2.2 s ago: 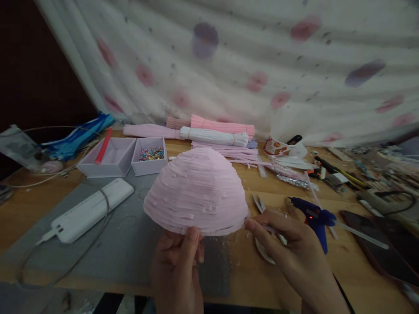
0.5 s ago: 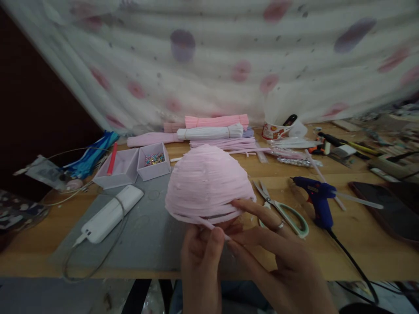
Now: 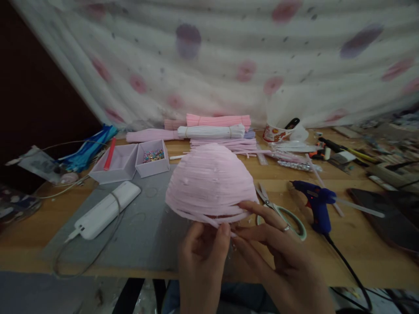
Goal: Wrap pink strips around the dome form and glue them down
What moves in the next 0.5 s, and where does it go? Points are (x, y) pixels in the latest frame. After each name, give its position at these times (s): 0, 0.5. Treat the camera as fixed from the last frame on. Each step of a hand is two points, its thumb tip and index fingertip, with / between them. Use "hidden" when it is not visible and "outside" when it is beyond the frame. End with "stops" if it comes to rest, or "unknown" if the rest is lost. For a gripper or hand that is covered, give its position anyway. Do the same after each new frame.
left hand: (229, 217)/(227, 217) (232, 222)/(231, 231)
right hand: (237, 239)/(233, 242) (324, 230)/(333, 236)

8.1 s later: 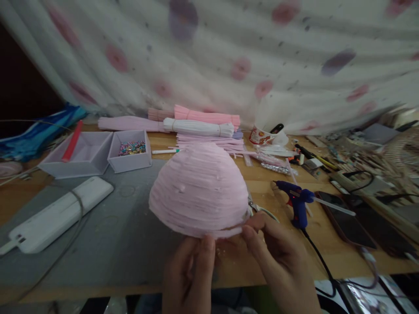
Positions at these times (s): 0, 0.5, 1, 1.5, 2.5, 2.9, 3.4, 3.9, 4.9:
pink strip-covered dome: (199, 190) (198, 188) (191, 184) (188, 184) (190, 183) (188, 183) (186, 182) (189, 183) (202, 187)
pink pipe-cleaner strip: (223, 234) (217, 229) (209, 224) (202, 222) (197, 222) (196, 221) (194, 222) (208, 220) (231, 213)
left hand: (214, 231)/(221, 248) (215, 227)/(223, 237) (213, 222)/(211, 224) (200, 218)/(195, 220) (194, 218)/(187, 218) (191, 217)/(187, 216) (192, 215)/(184, 213) (196, 215)/(192, 224) (181, 248)/(187, 238)
right hand: (244, 226)/(246, 246) (238, 217)/(236, 229) (223, 217)/(221, 225) (208, 223)/(207, 225) (205, 221)/(199, 223) (202, 221)/(197, 225) (205, 219)/(201, 221) (230, 224)/(225, 233) (225, 208)/(218, 204)

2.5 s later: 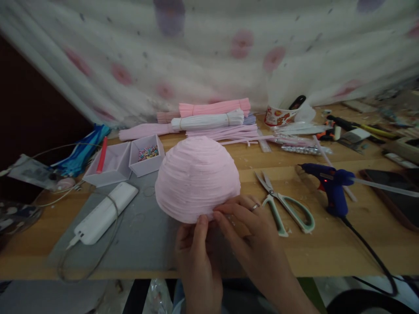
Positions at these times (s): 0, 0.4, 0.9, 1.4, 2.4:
pink strip-covered dome: (198, 180) (196, 179) (195, 179) (198, 180) (212, 181)
pink pipe-cleaner strip: (209, 216) (208, 215) (207, 216) (220, 214) (245, 205)
left hand: (205, 213)/(200, 213) (203, 212)/(200, 210) (203, 210)/(197, 208) (208, 209)/(206, 218) (192, 241)/(196, 232)
right hand: (217, 214)/(211, 217) (214, 215)/(210, 219) (217, 213)/(213, 215) (243, 217)/(242, 225) (238, 201)/(231, 197)

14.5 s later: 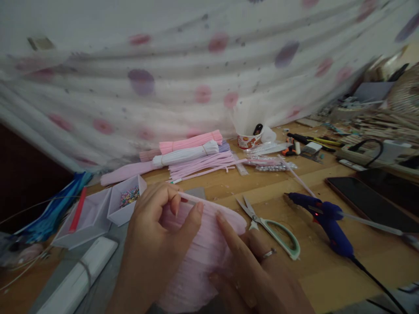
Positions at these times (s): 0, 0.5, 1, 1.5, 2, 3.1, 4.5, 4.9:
right hand: (220, 267)/(215, 216) (213, 268)/(221, 214) (213, 266)/(221, 212) (211, 267)/(220, 213) (214, 265)/(223, 211) (220, 278)/(225, 222) (222, 268)/(227, 217) (222, 269)/(228, 217)

